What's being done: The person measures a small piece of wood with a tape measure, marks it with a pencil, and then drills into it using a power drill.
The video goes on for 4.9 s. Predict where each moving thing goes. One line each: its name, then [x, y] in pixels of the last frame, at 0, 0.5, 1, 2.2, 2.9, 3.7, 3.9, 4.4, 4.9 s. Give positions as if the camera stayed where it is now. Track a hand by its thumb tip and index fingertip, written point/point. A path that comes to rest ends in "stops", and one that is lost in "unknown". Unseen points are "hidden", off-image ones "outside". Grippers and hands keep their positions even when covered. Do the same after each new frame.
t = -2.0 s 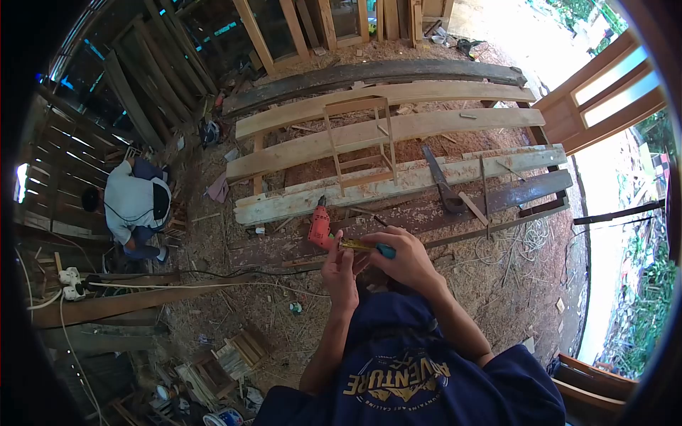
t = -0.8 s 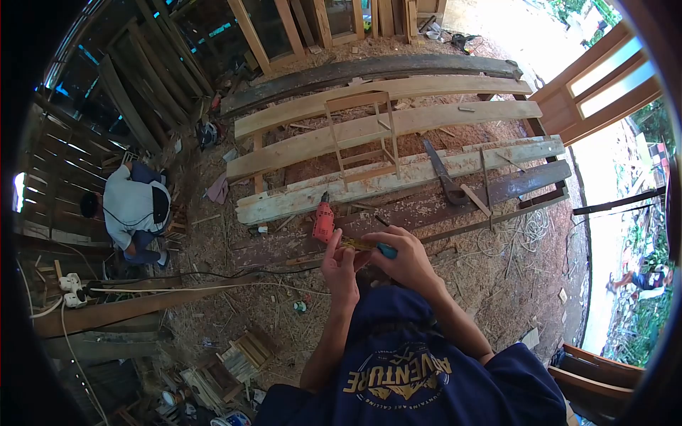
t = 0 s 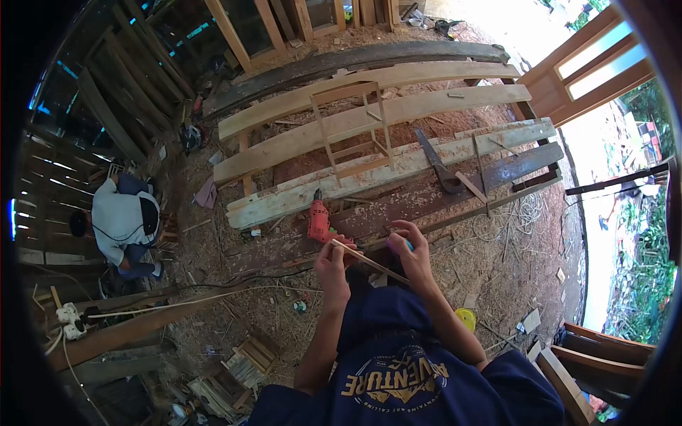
teal tape measure: [404, 244] [417, 204] [413, 197] [400, 200] stops
thin wooden strip: [369, 262] [393, 234] [390, 221] [291, 241] [301, 247] stops
red power drill: [319, 219] [319, 219] [319, 219] [320, 217] [325, 231] [311, 239] stops
left hand: [338, 245]/[343, 236] [378, 207]/[375, 205] [381, 205]/[380, 207] [294, 235]/[294, 237] [310, 233]/[307, 233] stops
right hand: [390, 236]/[391, 223] [409, 204]/[416, 190] [410, 202]/[412, 187] [324, 239]/[329, 211] [338, 252]/[337, 224] [324, 258]/[322, 231] stops

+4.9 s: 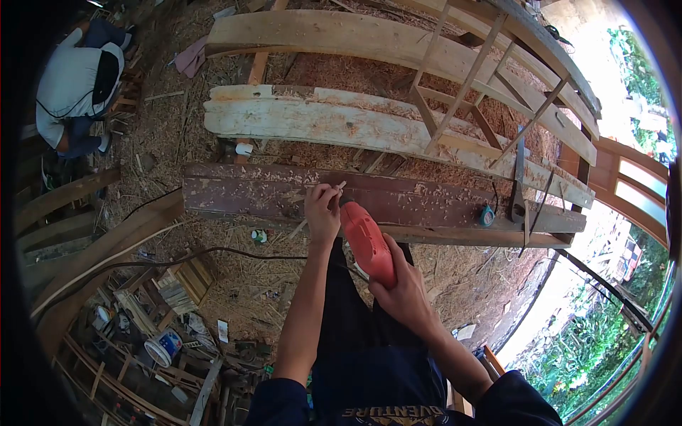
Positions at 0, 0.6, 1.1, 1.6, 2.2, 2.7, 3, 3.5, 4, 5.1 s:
red power drill: [365, 240] [364, 241] [363, 241] [360, 240] [360, 239] [356, 243] [357, 246] [361, 239] [357, 236] [351, 233]

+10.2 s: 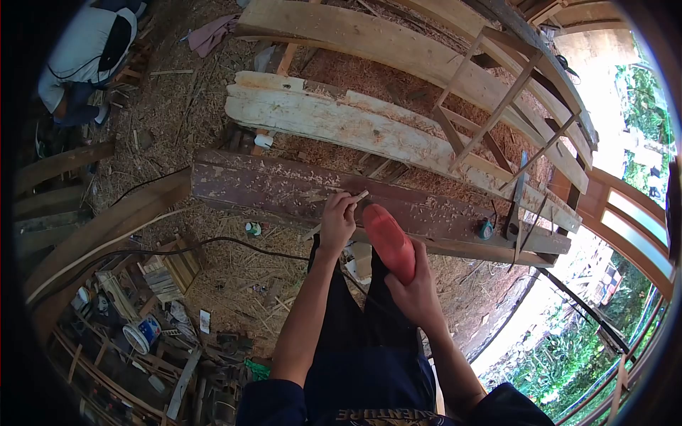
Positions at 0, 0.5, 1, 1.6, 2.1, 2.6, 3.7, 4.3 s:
red power drill: [389, 242] [389, 240] [394, 236] [397, 237] [393, 240] [389, 242] [387, 242] [426, 249]
right hand: [392, 274]/[407, 236] [392, 271]/[407, 236] [398, 266]/[412, 230] [400, 267]/[415, 232] [397, 271]/[411, 236] [392, 274]/[405, 237] [390, 275]/[405, 238] [432, 288]/[430, 263]

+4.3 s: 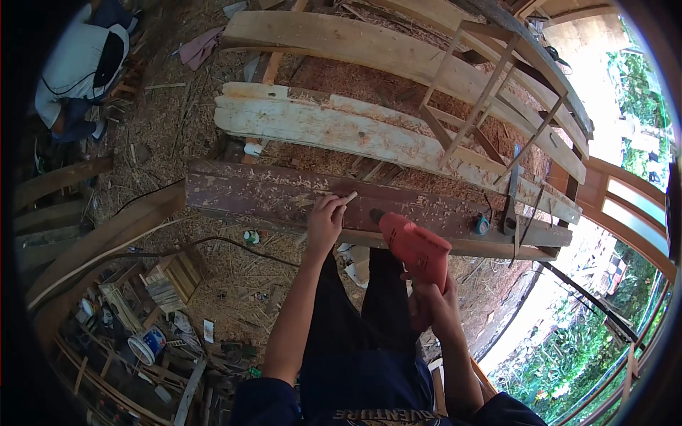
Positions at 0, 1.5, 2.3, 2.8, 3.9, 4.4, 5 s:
red power drill: [413, 247] [396, 241] [378, 243] [377, 244] [378, 241] [374, 240] [376, 232]
right hand: [422, 286]/[419, 260] [402, 282]/[413, 241] [387, 280]/[400, 235] [385, 280]/[400, 234] [380, 277]/[397, 238] [376, 275]/[397, 233] [378, 269]/[393, 228]

